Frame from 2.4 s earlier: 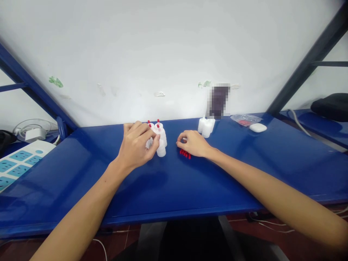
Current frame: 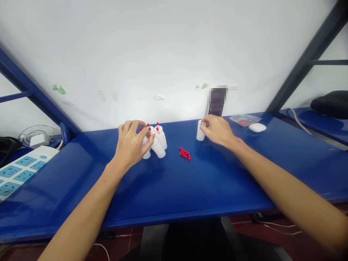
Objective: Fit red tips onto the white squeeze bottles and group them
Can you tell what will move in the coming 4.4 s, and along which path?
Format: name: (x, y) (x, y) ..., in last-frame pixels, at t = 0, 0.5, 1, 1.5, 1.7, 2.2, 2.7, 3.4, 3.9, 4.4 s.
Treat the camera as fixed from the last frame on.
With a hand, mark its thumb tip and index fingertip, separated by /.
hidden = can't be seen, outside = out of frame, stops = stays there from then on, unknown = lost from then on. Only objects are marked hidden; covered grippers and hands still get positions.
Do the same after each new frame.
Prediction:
white squeeze bottle: (202, 130) (191, 138) (199, 135) (196, 141) (192, 140) (191, 138) (191, 138) (190, 143) (187, 152) (187, 154)
left hand: (152, 136)/(149, 137) (150, 134)/(145, 133) (128, 128)/(137, 127) (131, 131)/(137, 129) (164, 152)/(166, 155) (179, 155)/(188, 147) (176, 157)/(184, 151) (178, 161)/(182, 162) (179, 153)/(183, 151) (180, 157)/(185, 155)
right hand: (203, 125)/(202, 127) (188, 132)/(186, 132) (185, 132)/(195, 137) (193, 131)/(191, 140) (189, 135)/(185, 137) (187, 139)/(184, 139) (187, 139)/(184, 141) (188, 145)/(183, 145) (182, 156)/(185, 155) (177, 155)/(184, 158)

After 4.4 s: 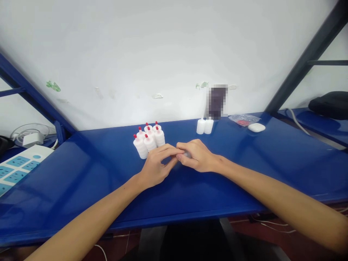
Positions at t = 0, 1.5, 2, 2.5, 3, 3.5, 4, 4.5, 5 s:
white squeeze bottle: (186, 154) (170, 157) (170, 155) hidden hidden hidden (169, 154) (165, 152) (163, 150)
left hand: (179, 157)/(184, 155) (179, 157)/(183, 154) (167, 149)/(171, 146) (173, 152)/(179, 149) (178, 160)/(186, 158) (180, 159)/(185, 156) (166, 144)/(170, 141) (165, 146)/(168, 141) (180, 163)/(183, 160)
right hand: (175, 156)/(183, 158) (177, 155)/(175, 156) (181, 136)/(183, 149) (176, 150)/(178, 148) (175, 158)/(174, 155) (181, 157)/(171, 153) (186, 135)/(188, 134) (186, 140)/(183, 135) (184, 144)/(186, 141)

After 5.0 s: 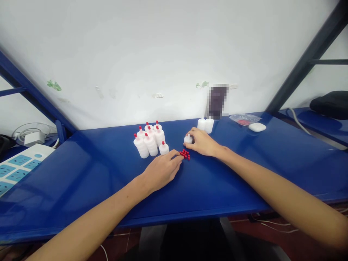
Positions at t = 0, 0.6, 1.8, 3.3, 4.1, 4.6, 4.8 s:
white squeeze bottle: (188, 140) (188, 135) (187, 152) (184, 144) (170, 138) (160, 135) (159, 135)
red bottle tip: hidden hidden (181, 153) hidden hidden (157, 131) (157, 129)
left hand: (181, 162)/(184, 159) (185, 163)/(191, 157) (178, 154)/(183, 153) (159, 138)/(163, 133) (176, 158)/(184, 155) (157, 134)/(159, 131) (155, 131)/(158, 129)
right hand: (185, 143)/(186, 140) (185, 138)/(182, 133) (180, 158)/(184, 157) (182, 144)/(178, 144) (177, 155)/(177, 155) (200, 123)/(196, 117) (215, 120)/(213, 110)

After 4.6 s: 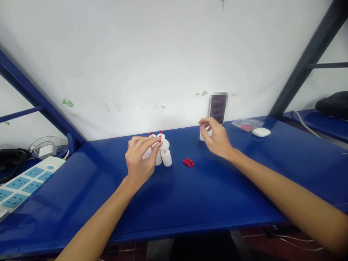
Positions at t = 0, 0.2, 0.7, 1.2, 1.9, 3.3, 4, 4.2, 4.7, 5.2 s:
white squeeze bottle: (211, 133) (211, 133) (211, 133) (215, 135) (198, 141) (193, 153) (195, 146) (195, 146) (194, 148) (194, 151)
left hand: (161, 144)/(162, 142) (159, 142)/(161, 139) (163, 144)/(165, 142) (166, 151)/(172, 145) (186, 171)/(193, 159) (185, 169)/(184, 171) (187, 166)/(191, 163) (187, 168)/(189, 166) (186, 173)/(188, 172) (184, 167)/(187, 166)
right hand: (203, 131)/(198, 126) (218, 127)/(214, 118) (210, 128)/(208, 125) (215, 128)/(212, 128) (193, 144)/(191, 144) (189, 156)/(190, 160) (188, 147)/(190, 153) (188, 148)/(190, 153) (188, 149)/(190, 153) (189, 154)/(189, 155)

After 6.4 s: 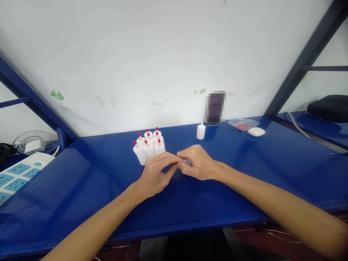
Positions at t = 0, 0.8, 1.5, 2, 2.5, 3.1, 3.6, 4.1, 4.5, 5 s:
white squeeze bottle: (186, 162) (191, 139) (182, 167) (183, 169) (182, 166) (187, 154) (178, 163) (183, 167) (180, 169) (190, 154)
red bottle tip: hidden (147, 166) hidden hidden hidden (147, 166) (154, 167) (163, 168) (171, 169) (145, 160)
left hand: (178, 164)/(183, 163) (148, 168)/(151, 168) (173, 169)/(177, 166) (174, 173)/(179, 171) (173, 169)/(176, 167) (151, 168)/(152, 168) (167, 165)/(172, 165) (174, 175)/(181, 173) (168, 169)/(170, 168) (145, 162)/(143, 162)
right hand: (177, 164)/(187, 166) (186, 139)/(186, 142) (180, 171)/(182, 173) (171, 174)/(183, 177) (173, 168)/(181, 173) (175, 156)/(181, 160) (170, 169)/(168, 168) (169, 175)/(182, 176) (173, 170)/(179, 173) (186, 146)/(185, 154)

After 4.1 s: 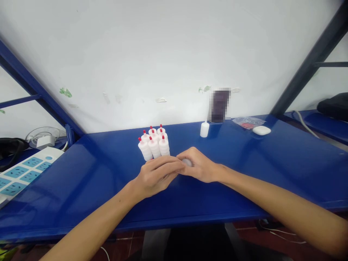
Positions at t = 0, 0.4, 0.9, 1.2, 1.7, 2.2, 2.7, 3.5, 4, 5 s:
white squeeze bottle: (186, 162) (184, 165) (194, 150) (193, 141) (196, 144) (186, 151) (190, 159) (190, 152) (181, 148) (184, 160)
red bottle tip: (168, 162) (176, 163) (149, 155) (150, 156) (150, 156) (150, 156) (150, 156) (150, 156) (150, 156) hidden
left hand: (178, 170)/(185, 168) (172, 164)/(174, 163) (150, 157)/(147, 157) (173, 165)/(173, 164) (193, 165)/(183, 162) (182, 157)/(177, 164) (186, 164)/(179, 168) (148, 150)/(129, 158) (152, 146)/(134, 157) (182, 166)/(180, 162)
right hand: (173, 170)/(186, 172) (178, 165)/(183, 169) (190, 143)/(189, 151) (186, 141)/(185, 144) (193, 139)/(193, 147) (184, 155)/(183, 158) (182, 166)/(194, 167) (185, 152)/(183, 155) (176, 153)/(175, 154) (173, 168)/(184, 166)

